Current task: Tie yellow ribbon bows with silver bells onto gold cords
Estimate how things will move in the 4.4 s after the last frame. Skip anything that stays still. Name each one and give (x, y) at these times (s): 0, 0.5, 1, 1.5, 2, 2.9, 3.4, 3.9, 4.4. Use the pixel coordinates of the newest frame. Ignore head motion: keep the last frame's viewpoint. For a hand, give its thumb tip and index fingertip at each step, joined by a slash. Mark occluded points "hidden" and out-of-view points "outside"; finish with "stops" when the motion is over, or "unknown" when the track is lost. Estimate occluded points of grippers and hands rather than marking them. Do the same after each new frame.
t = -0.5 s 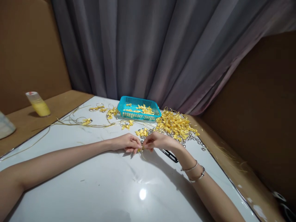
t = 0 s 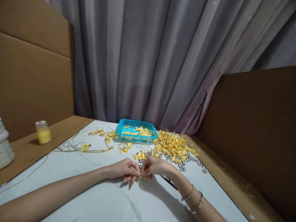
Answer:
yellow ribbon bow with silver bell and gold cord: (139, 178) (140, 174) (140, 174) (139, 175) (138, 177) (140, 174) (144, 172) (144, 172) (146, 170)
left hand: (141, 174)/(138, 178) (142, 167)/(139, 176) (142, 170)/(137, 176) (139, 172)/(136, 178) (137, 175)/(136, 183) (137, 170)/(135, 166) (142, 174)/(140, 176) (142, 175)/(141, 178) (145, 173)/(142, 174)
right hand: (144, 175)/(143, 177) (145, 170)/(142, 173) (145, 171)/(142, 173) (143, 173)/(140, 178) (143, 175)/(140, 179) (151, 168)/(148, 174) (150, 176)/(146, 181) (151, 175)/(145, 182) (152, 174)/(147, 180)

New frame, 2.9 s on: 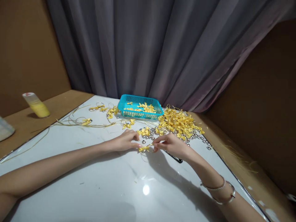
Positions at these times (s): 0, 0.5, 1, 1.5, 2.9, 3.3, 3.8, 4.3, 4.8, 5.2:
yellow ribbon bow with silver bell and gold cord: (144, 149) (148, 148) (148, 148) (151, 146) (151, 149) (151, 155) (150, 151) (148, 147) (147, 147) (148, 149)
left hand: (141, 145)/(139, 141) (146, 149)/(144, 151) (146, 151)/(145, 154) (149, 150)/(146, 150) (146, 152)/(141, 160) (147, 154)/(140, 162) (147, 152)/(141, 159) stops
right hand: (156, 145)/(153, 150) (154, 152)/(150, 156) (156, 151)/(149, 157) (157, 151)/(152, 156) (153, 154)/(152, 148) (152, 156)/(152, 154) (151, 154)/(151, 148) (148, 155)/(145, 157) (157, 149)/(156, 153) (157, 139)/(153, 137)

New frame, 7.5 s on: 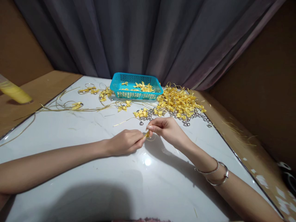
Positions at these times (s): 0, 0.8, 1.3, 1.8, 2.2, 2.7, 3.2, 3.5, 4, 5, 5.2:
yellow ribbon bow with silver bell and gold cord: (148, 134) (144, 127) (143, 125) stops
left hand: (144, 139)/(139, 146) (141, 131)/(137, 139) (140, 129)/(137, 137) (139, 128)/(136, 135) (139, 128)/(138, 135) (139, 128)/(136, 135) (139, 128)/(136, 135) (139, 128)/(137, 135) (139, 127)/(135, 135) (138, 124)/(133, 134) (139, 122)/(132, 132)
right hand: (147, 127)/(147, 132) (151, 124)/(150, 126) (143, 133)/(141, 140) (149, 131)/(141, 129) (156, 130)/(143, 132) (145, 133)/(143, 133) (146, 130)/(144, 134) (147, 136)/(142, 139) (158, 142)/(149, 145) (151, 145)/(147, 150) (153, 142)/(154, 145)

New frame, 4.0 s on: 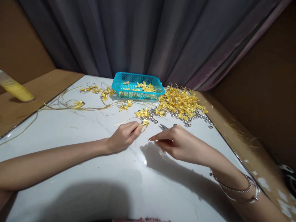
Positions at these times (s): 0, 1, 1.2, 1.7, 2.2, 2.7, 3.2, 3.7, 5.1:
yellow ribbon bow with silver bell and gold cord: (145, 123) (144, 123) (143, 124) (144, 127) (145, 128) (146, 134) (146, 137) (145, 136) (145, 129)
left hand: (140, 127)/(137, 135) (140, 124)/(135, 133) (141, 122)/(134, 132) (143, 124)/(136, 134) (143, 125)/(137, 135) (144, 132)/(139, 141) (142, 136)/(138, 143) (143, 134)/(139, 142) (143, 128)/(137, 137)
right hand: (159, 142)/(150, 145) (152, 145)/(149, 150) (155, 142)/(156, 145) (156, 120)/(157, 119) (152, 126)/(152, 124) (150, 134)/(148, 134) (148, 136)/(147, 139) (148, 136)/(146, 139) (142, 147)/(139, 144)

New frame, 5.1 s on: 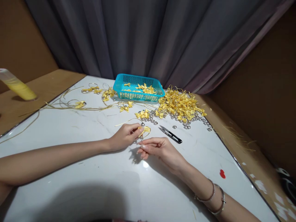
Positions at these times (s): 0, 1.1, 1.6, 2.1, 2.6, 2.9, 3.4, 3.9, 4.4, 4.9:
yellow ribbon bow with silver bell and gold cord: (146, 130) (148, 132) (148, 133) (150, 137) (149, 144) (149, 145) (149, 137) (148, 134) stops
left hand: (144, 129)/(137, 138) (145, 129)/(140, 139) (145, 131)/(140, 141) (144, 137)/(141, 145) (145, 143)/(141, 150) (144, 143)/(140, 150) (145, 135)/(140, 145) stops
right hand: (142, 147)/(139, 144) (152, 139)/(150, 144) (152, 139)/(149, 143) (158, 137)/(155, 139) (154, 144)/(151, 144) (154, 143)/(150, 144) (157, 143)/(155, 146) (144, 155)/(145, 156) (157, 139)/(155, 143) (156, 140)/(154, 146)

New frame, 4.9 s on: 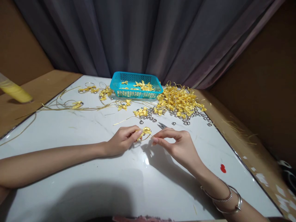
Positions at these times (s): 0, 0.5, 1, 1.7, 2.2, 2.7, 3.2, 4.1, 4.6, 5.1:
yellow ribbon bow with silver bell and gold cord: (146, 131) (146, 133) (146, 133) (146, 135) (147, 136) (147, 137) (147, 137) (146, 136) (146, 137) (147, 140)
left hand: (141, 131)/(137, 142) (141, 133)/(138, 142) (141, 133)/(137, 142) (142, 135)/(138, 145) (143, 134)/(138, 146) (144, 135)/(140, 146) (145, 134)/(138, 146) (145, 135)/(136, 142) (145, 135)/(136, 141) (146, 139)/(135, 143)
right hand: (154, 137)/(152, 143) (152, 138)/(151, 143) (152, 139)/(151, 144) (152, 138)/(150, 142) (152, 138)/(150, 142) (152, 139)/(151, 143) (159, 136)/(152, 143) (154, 139)/(152, 143) (166, 141)/(153, 145) (164, 143)/(154, 150)

